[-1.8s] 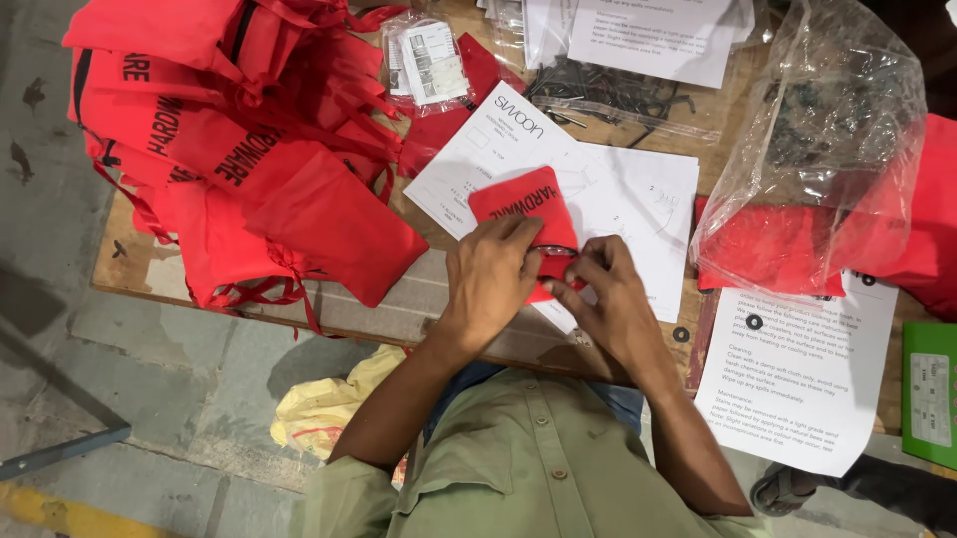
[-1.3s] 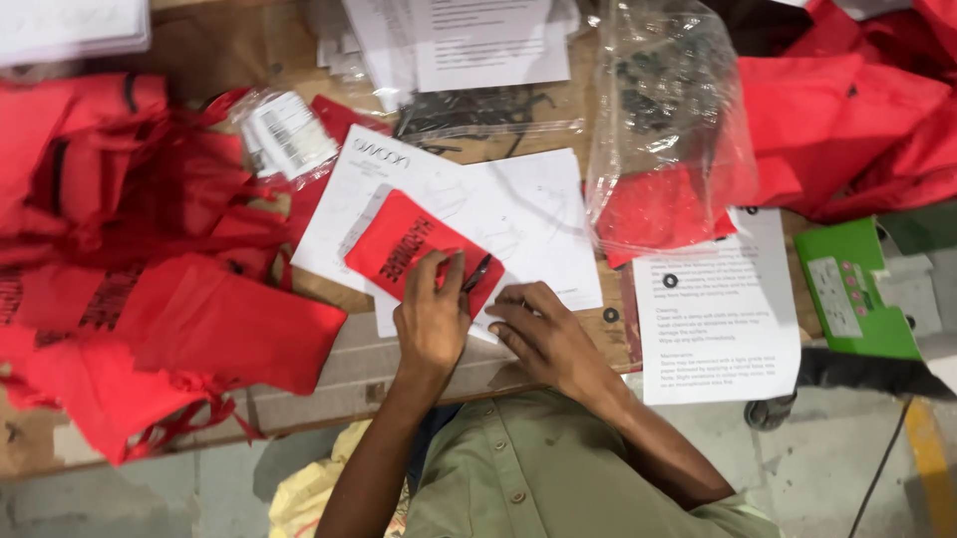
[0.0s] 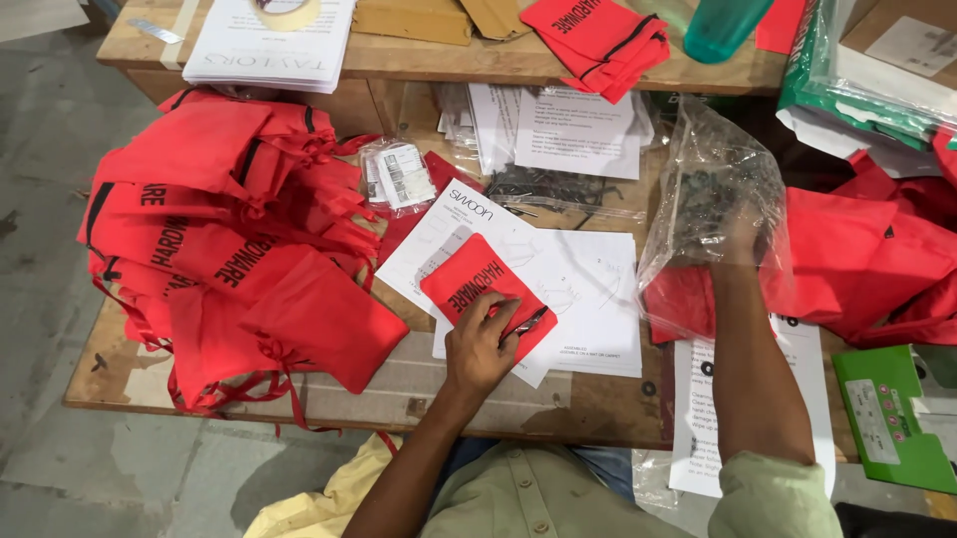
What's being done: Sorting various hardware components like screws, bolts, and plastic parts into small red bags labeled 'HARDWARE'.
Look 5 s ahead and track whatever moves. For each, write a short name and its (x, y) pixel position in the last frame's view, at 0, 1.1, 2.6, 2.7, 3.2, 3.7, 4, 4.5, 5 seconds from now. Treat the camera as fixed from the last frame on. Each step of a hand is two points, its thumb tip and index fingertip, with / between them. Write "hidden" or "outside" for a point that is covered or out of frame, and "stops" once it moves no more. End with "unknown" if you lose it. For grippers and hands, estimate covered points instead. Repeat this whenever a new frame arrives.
handful of black bolts: hidden (565, 356) (560, 359) (557, 362) (551, 358) (578, 351) (564, 358) (560, 352) (537, 368)
left hand: (511, 333)/(515, 300) (535, 320)/(575, 304) (527, 336)/(563, 311) (529, 333)/(567, 308) (524, 326)/(566, 303) (555, 332)/(567, 300) (525, 320)/(534, 291) (460, 334)/(484, 298) (499, 347)/(529, 321)
right hand: (743, 181)/(719, 175) (606, 314)/(585, 311) (608, 329)/(580, 302) (605, 331)/(581, 304) (683, 319)/(662, 315) (614, 338)/(593, 318) (593, 327)/(555, 323) (576, 364)/(555, 309) (551, 382)/(538, 322)

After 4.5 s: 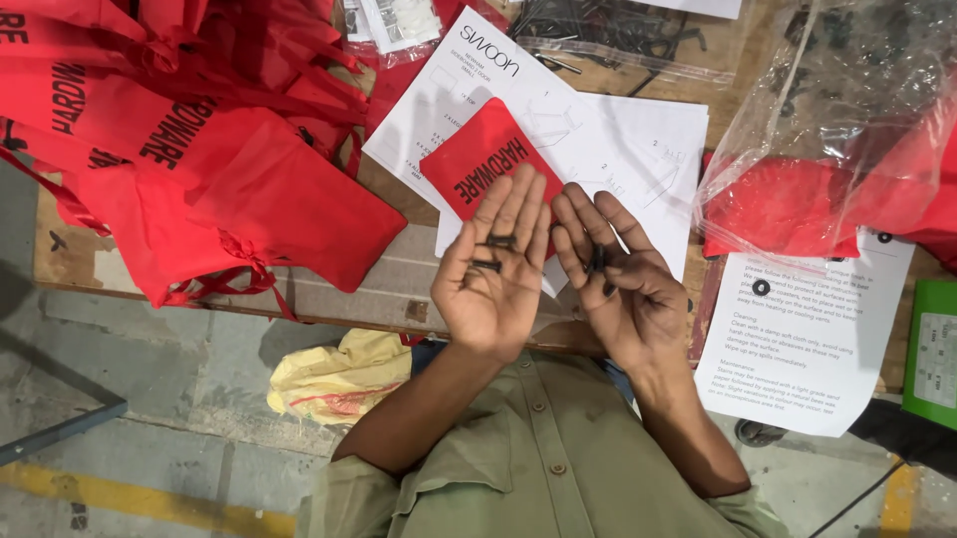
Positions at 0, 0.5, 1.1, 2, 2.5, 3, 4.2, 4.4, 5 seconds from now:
small red HARDWARE zip pouch: (487, 169) (487, 169) (487, 169) (487, 169) (487, 169) (487, 169) (556, 210) (574, 216) (567, 213)
handful of black bolts: (598, 260) (565, 275) (547, 281) (549, 280) (550, 281) (603, 274) (586, 261) (586, 248) hidden
left hand: (468, 225)/(503, 177) (519, 242)/(562, 211) (528, 246)/(577, 209) (515, 239)/(582, 208) (517, 238)/(582, 210) (567, 236)/(593, 230) (570, 245)/(570, 234) (594, 260)/(589, 251) (587, 249)/(582, 240)
right hand: (617, 276)/(599, 199) (579, 294)/(574, 219) (641, 280)/(643, 216) (742, 259)/(655, 203) (739, 262)/(658, 201) (684, 274)/(658, 229) (609, 238)/(574, 233) (620, 217)/(581, 212) (649, 186)/(552, 205)

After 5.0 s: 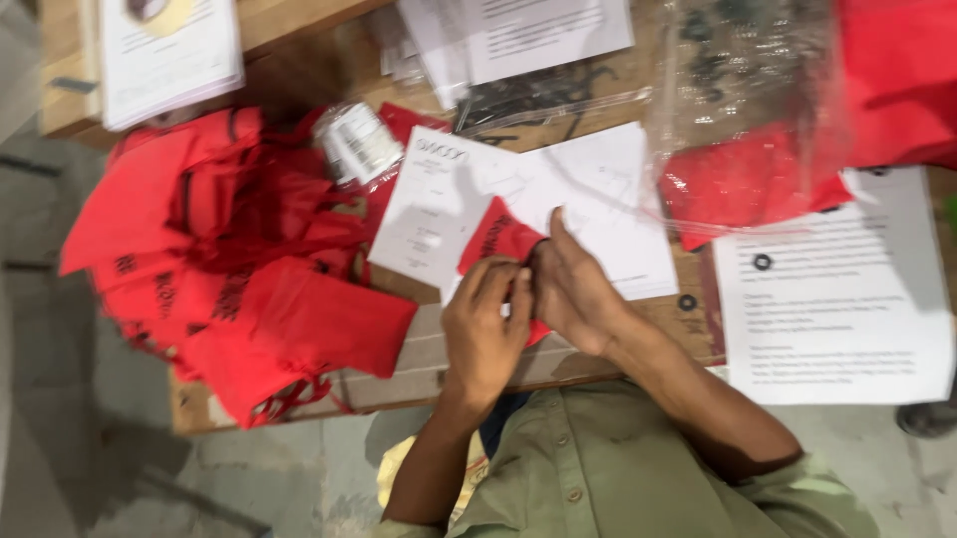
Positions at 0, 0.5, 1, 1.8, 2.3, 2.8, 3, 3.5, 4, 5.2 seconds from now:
small red HARDWARE zip pouch: (505, 251) (536, 253) (531, 256) (526, 252) (524, 255) (512, 245) stops
left hand: (522, 275)/(517, 269) (538, 274)/(534, 260) (564, 273)/(557, 265) (558, 263)/(547, 265) (557, 266)/(544, 271) (544, 260)/(582, 246) (557, 265)/(613, 241) (492, 270)/(531, 225) (501, 269)/(548, 225) (505, 271)/(552, 228)
right hand: (569, 206)/(506, 247) (565, 306)/(559, 271) outside outside outside unknown

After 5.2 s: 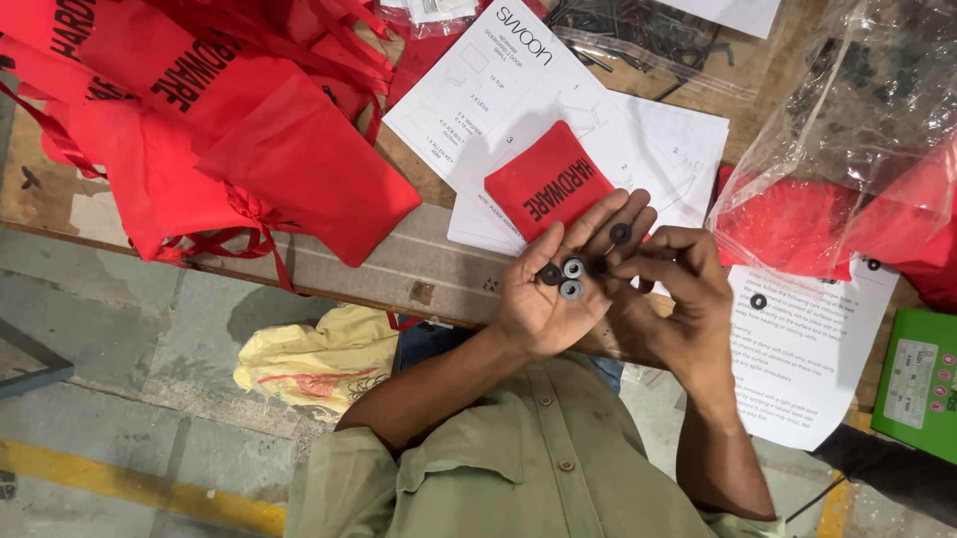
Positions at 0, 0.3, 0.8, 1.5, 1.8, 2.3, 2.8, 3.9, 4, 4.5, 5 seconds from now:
handful of black washers: (577, 271) (582, 271) (582, 269) (584, 261) (583, 260) (587, 259) (586, 256) (601, 253) (598, 251) (601, 249) (609, 237)
left hand: (556, 219)/(625, 193) (559, 222)/(628, 198) (554, 221)/(626, 198) (550, 219)/(620, 193) (550, 220)/(619, 194) (552, 221)/(621, 195) (548, 222)/(618, 198) (555, 222)/(627, 198) (554, 220)/(624, 196) (553, 222)/(628, 201) (534, 211)/(624, 198)
right hand: (614, 289)/(621, 263) (661, 237)/(663, 222) (606, 293)/(608, 254) (608, 305)/(609, 265) (568, 314)/(579, 273) (596, 297)/(618, 253) (571, 296)/(585, 257) (622, 266)/(627, 236) (613, 285)/(616, 253) (572, 305)/(571, 265) (605, 311)/(601, 281)

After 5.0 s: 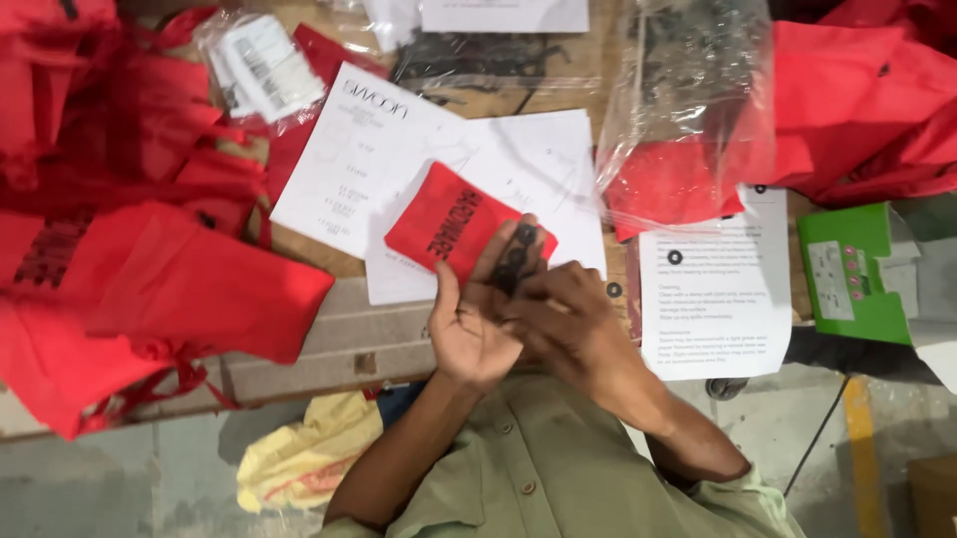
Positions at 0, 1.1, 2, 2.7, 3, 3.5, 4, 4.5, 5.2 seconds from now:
handful of black washers: (513, 262) (545, 258) (541, 277) (533, 293) (536, 298) (537, 297) (554, 302) (568, 305) (533, 287)
left hand: (438, 259)/(515, 223) (521, 245)/(544, 222) (526, 254)/(537, 224) (454, 258)/(456, 212) (466, 271)/(461, 209) (428, 271)/(466, 207) (526, 299)/(544, 243) (509, 274)/(501, 243) (514, 261)/(505, 255)
right hand: (529, 332)/(515, 306) (743, 265)/(747, 236) (572, 249)/(533, 245) (551, 276)/(530, 232) (548, 284)/(534, 236) (570, 293)/(534, 238) (564, 269)/(521, 247) (586, 277)/(548, 273) (558, 254)/(527, 255)

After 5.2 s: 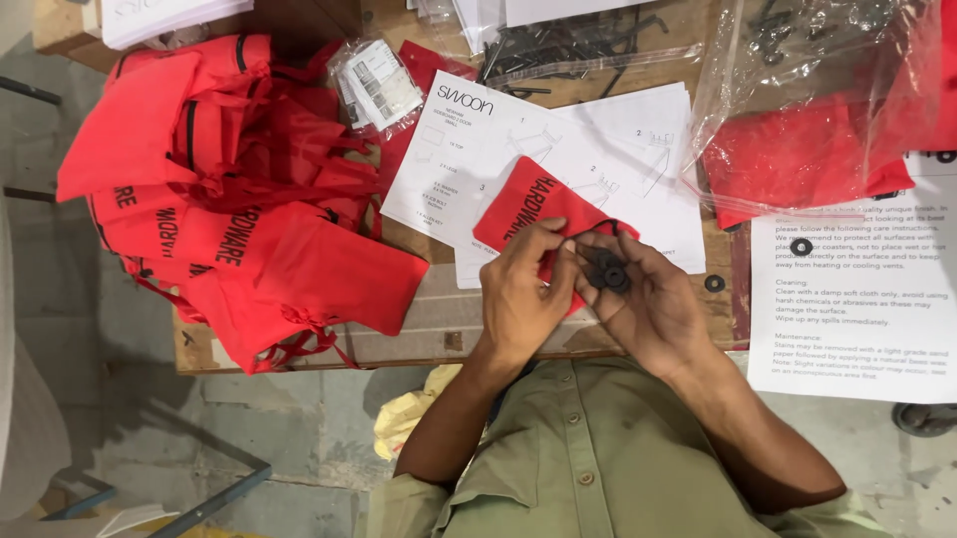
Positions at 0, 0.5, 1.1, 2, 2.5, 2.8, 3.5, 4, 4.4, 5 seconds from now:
small red HARDWARE zip pouch: (547, 221) (556, 214) (551, 213) (555, 242) (548, 243) (551, 246) (542, 238) (524, 204) (520, 200) (569, 237)
handful of black washers: (606, 271) (571, 248) hidden hidden hidden hidden hidden hidden hidden hidden
left hand: (568, 244)/(557, 239) (548, 231)/(538, 230) (533, 219)/(525, 218) (546, 237)/(537, 231) (525, 235)/(516, 231) (545, 248)/(537, 242) (557, 267)/(556, 239) (525, 220)/(525, 199) (552, 254)/(545, 228) (452, 197)/(395, 167)
right hand: (634, 235)/(598, 238) (639, 185)/(557, 206) (610, 220)/(561, 218) (604, 264)/(629, 215) (599, 272)/(612, 224) (594, 264)/(615, 218) (583, 262)/(605, 208) (568, 233)/(582, 182) (587, 249)/(598, 205) (647, 248)/(648, 213)

